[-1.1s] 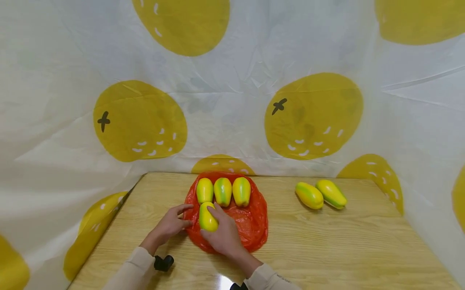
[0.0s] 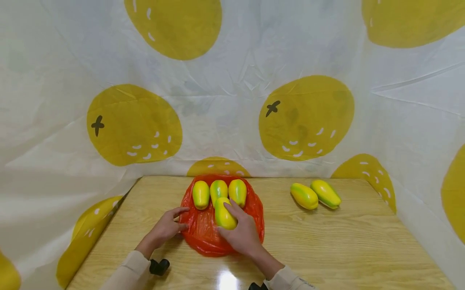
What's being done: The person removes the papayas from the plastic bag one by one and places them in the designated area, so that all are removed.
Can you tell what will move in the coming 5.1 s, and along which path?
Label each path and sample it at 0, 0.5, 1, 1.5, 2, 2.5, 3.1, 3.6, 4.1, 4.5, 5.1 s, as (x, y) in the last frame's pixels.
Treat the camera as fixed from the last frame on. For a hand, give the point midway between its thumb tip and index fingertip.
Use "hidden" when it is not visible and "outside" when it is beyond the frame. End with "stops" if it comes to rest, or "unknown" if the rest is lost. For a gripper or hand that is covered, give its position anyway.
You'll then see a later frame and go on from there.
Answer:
yellow-green papaya: (225, 214) (235, 211) (247, 206) (255, 203) (262, 201) (269, 198) (274, 197) (277, 195) (279, 195) stops
right hand: (224, 215) (235, 212) (247, 207) (257, 204) (263, 202) (271, 199) (275, 198) (279, 197) stops

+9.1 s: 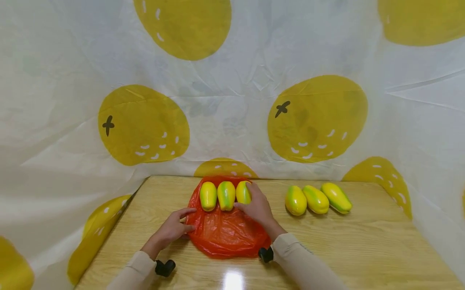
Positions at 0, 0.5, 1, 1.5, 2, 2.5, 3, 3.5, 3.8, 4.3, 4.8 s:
yellow-green papaya: (244, 195) (244, 195) (246, 193) (250, 193) (258, 196) (271, 200) (285, 203) (298, 207) (307, 210) (322, 215) (333, 217)
right hand: (245, 193) (248, 193) (252, 192) (255, 192) (264, 195) (278, 199) (292, 204) (305, 209) (314, 212) (328, 216) (341, 220)

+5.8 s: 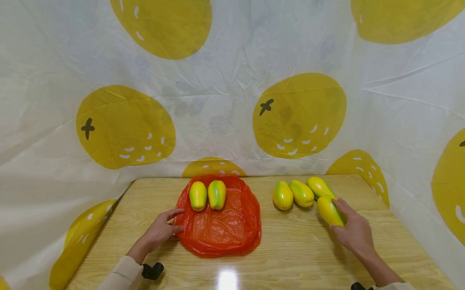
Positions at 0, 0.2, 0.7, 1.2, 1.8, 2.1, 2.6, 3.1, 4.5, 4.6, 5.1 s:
yellow-green papaya: (331, 213) (333, 213) (336, 214) (338, 215) (342, 217) (343, 218) stops

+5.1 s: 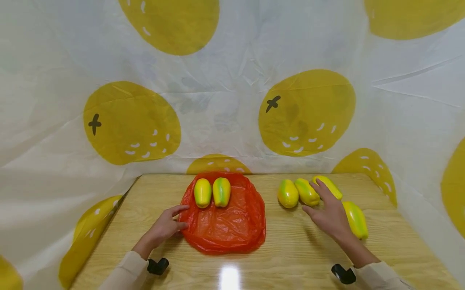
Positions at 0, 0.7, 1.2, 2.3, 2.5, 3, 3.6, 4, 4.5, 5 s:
yellow papaya with a green stripe: (222, 192) (222, 192) (222, 192) (225, 190) (226, 189) (233, 189) (248, 192) (259, 197) (272, 202) (288, 205)
right hand: (312, 196) (264, 190) (238, 184) (229, 187) (231, 186) (237, 186) (254, 190) (265, 195) (279, 201) (295, 205)

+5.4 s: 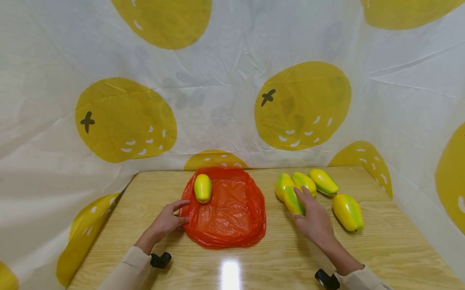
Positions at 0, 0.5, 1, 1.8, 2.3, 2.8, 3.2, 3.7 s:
yellow papaya with a green stripe: (294, 202) (304, 206) (310, 207) (314, 209) stops
right hand: (302, 201) (309, 206) (315, 207) (320, 208) (321, 208) stops

